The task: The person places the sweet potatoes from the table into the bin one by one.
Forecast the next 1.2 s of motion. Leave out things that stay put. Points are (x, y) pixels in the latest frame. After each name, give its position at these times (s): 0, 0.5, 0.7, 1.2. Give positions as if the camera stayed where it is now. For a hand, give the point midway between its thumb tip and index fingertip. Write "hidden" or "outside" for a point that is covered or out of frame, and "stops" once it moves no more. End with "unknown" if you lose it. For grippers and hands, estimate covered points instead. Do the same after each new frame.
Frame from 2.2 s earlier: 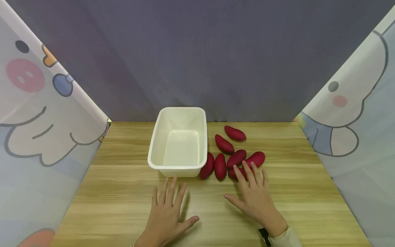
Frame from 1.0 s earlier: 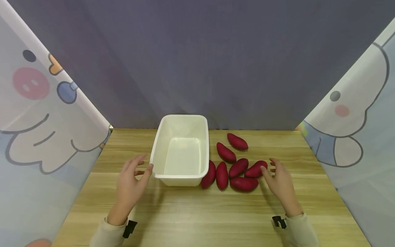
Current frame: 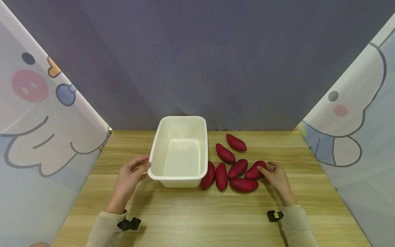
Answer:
red sweet potato: (256, 170) (256, 166) (253, 158) (227, 128)
right hand: (266, 167) (267, 161) (263, 152) (235, 120)

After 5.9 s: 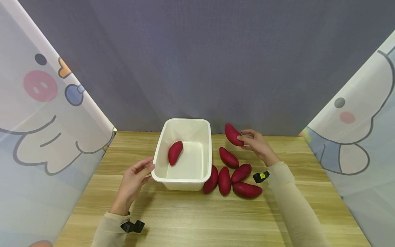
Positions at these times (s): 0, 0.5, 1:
red sweet potato: (234, 135) (214, 119) (185, 117)
right hand: (241, 135) (220, 118) (189, 115)

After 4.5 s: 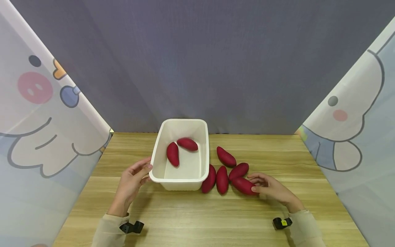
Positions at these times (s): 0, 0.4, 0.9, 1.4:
red sweet potato: (244, 186) (244, 170) (227, 135) (192, 114)
right hand: (252, 186) (251, 171) (233, 135) (195, 111)

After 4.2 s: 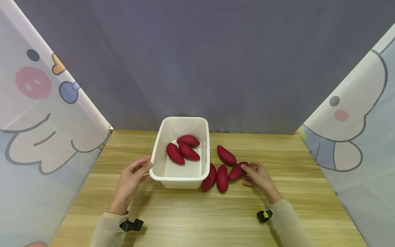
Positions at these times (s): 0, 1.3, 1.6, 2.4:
red sweet potato: (238, 171) (239, 159) (232, 146) (184, 120)
right hand: (248, 166) (247, 153) (240, 139) (187, 110)

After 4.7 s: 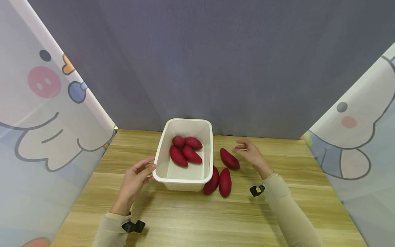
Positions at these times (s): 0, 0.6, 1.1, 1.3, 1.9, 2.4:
red sweet potato: (230, 159) (229, 159) (230, 159) (230, 159) (228, 144) (205, 121)
right hand: (236, 147) (231, 156) (231, 157) (232, 156) (232, 140) (208, 115)

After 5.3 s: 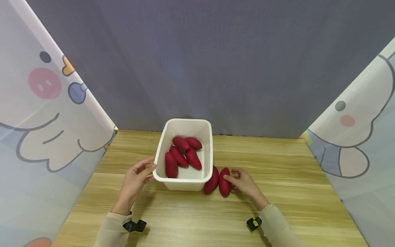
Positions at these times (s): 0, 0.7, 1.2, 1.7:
red sweet potato: (225, 182) (228, 177) (230, 151) (202, 123)
right hand: (229, 176) (233, 172) (236, 145) (206, 115)

